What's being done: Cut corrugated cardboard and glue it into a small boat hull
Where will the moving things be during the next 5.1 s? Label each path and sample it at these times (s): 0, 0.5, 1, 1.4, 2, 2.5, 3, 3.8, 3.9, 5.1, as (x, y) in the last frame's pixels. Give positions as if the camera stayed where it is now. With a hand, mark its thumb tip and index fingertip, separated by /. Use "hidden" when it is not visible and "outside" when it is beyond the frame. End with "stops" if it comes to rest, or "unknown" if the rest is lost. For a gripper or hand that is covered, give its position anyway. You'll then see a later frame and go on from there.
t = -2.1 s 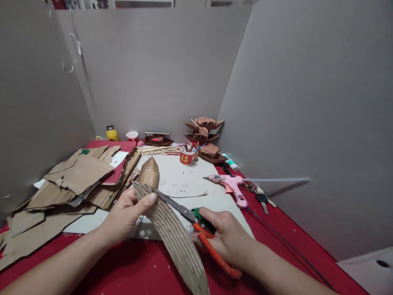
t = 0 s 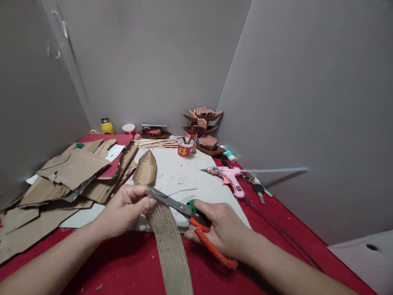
scissors with red and green handles: (192, 216) (192, 217) (190, 210) (205, 210) (213, 194) (220, 201) (218, 217) (244, 178) (227, 191) (188, 215)
pointed corrugated cardboard strip: (170, 244) (164, 247) (178, 246) (199, 252) (211, 245) (224, 259) outside (149, 194) (143, 189) (99, 156)
left hand: (159, 199)/(158, 210) (161, 204)/(155, 216) (160, 188)/(155, 202) (162, 180)/(160, 181) (164, 194)/(163, 197) outside (206, 285)/(194, 282) (163, 214)/(169, 207) (183, 215)/(185, 208) (145, 176)/(145, 178)
right hand: (186, 232)/(203, 224) (187, 232)/(205, 227) (187, 233)/(193, 230) (198, 245)/(184, 233) (200, 218)/(186, 207) (207, 228)/(205, 224) (198, 245)/(207, 232) (212, 192)/(218, 185) (194, 201)/(206, 194) (183, 238)/(191, 230)

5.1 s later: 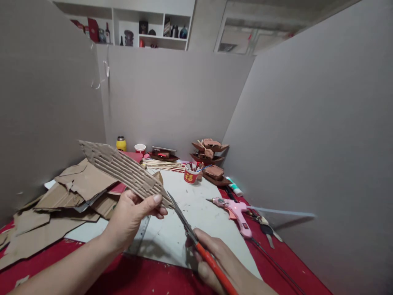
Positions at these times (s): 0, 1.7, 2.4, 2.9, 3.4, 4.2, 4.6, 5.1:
scissors with red and green handles: (196, 243) (194, 246) (192, 251) (191, 255) (194, 253) (197, 249) stops
pointed corrugated cardboard strip: (126, 172) (136, 180) (135, 187) (134, 189) (134, 191) (147, 197) (146, 195) (150, 207)
left hand: (162, 196)/(161, 198) (168, 207)/(164, 207) (161, 198)/(159, 203) (160, 200)/(160, 206) (161, 203)/(162, 207) (169, 214)/(167, 218) (160, 201)/(160, 201) (162, 202)/(161, 204)
right hand: (191, 267)/(197, 261) (188, 260)/(194, 262) (184, 265)/(193, 267) (188, 272)/(188, 272) unknown

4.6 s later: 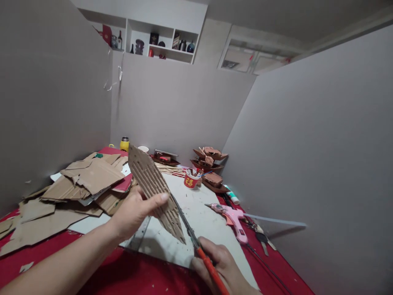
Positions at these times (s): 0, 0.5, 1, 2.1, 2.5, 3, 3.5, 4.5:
pointed corrugated cardboard strip: (155, 190) (159, 202) (165, 212) (173, 232) (174, 238) (175, 244) (173, 248) (173, 257)
left hand: (169, 196)/(168, 197) (171, 197)/(169, 199) (176, 205)/(173, 212) (172, 198)/(166, 202) (175, 205)/(173, 208) (179, 213)/(173, 217) (172, 198)/(171, 201) (175, 207)/(171, 216)

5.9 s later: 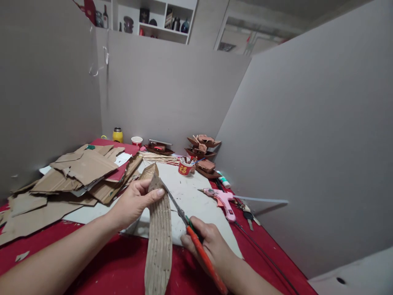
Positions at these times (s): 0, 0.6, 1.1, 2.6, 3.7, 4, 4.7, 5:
scissors with red and green handles: (187, 225) (195, 214) (215, 283) (218, 217) (213, 245) (214, 247) (212, 243) (209, 243)
pointed corrugated cardboard strip: (160, 237) (140, 216) (132, 209) (145, 190) (141, 193) (141, 191) (145, 192) (156, 207)
left hand: (165, 192)/(167, 194) (153, 178)/(151, 181) (146, 178)/(151, 172) (171, 204)/(170, 209) (174, 210)/(162, 232) (172, 210)/(163, 225) (177, 210)/(165, 226) (184, 228)/(168, 248)
right hand: (180, 237)/(195, 242) (194, 218)/(206, 229) outside (208, 232)/(217, 237) (205, 268)/(227, 263) (204, 268)/(228, 266) (208, 258)/(226, 263) (205, 260)/(221, 259)

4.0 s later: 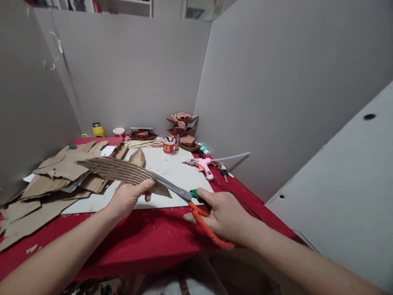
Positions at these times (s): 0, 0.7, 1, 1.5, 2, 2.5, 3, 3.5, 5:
scissors with red and green handles: (191, 199) (190, 198) (188, 198) (181, 201) (156, 200) stops
pointed corrugated cardboard strip: (123, 173) (126, 172) (138, 181) (111, 164) (121, 161) (158, 154) (146, 162) (152, 192) (143, 198)
left hand: (153, 181)/(148, 195) (155, 179)/(149, 194) (163, 191)/(153, 209) (137, 163)/(141, 154) (144, 154)/(147, 152) (151, 161)/(154, 150) (149, 178)/(145, 151) (144, 164)/(145, 177) (145, 171)/(138, 184)
right hand: (184, 215)/(202, 209) (187, 209)/(202, 208) (186, 211)/(198, 207) (185, 209)/(193, 210) (158, 176)/(154, 178) (172, 150)/(176, 156) (162, 140)/(160, 144) (149, 165)/(150, 172) (145, 175)/(148, 183)

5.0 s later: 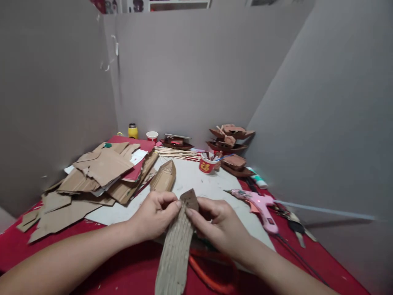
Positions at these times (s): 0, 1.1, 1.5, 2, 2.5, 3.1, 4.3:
pointed corrugated cardboard strip: (177, 244) (177, 227) (180, 217) (187, 209) (184, 206) (188, 204) (211, 177)
left hand: (184, 202)/(172, 217) (187, 204)/(181, 215) (191, 206)/(185, 216) (194, 209)/(188, 217) (193, 208)/(187, 217) (193, 209)/(188, 218) (164, 198)/(160, 204)
right hand: (185, 209)/(186, 219) (190, 204)/(194, 214) (190, 205)/(197, 215) (196, 207)/(202, 218) (191, 213)/(198, 220) (190, 212)/(198, 222) (213, 175)/(216, 176)

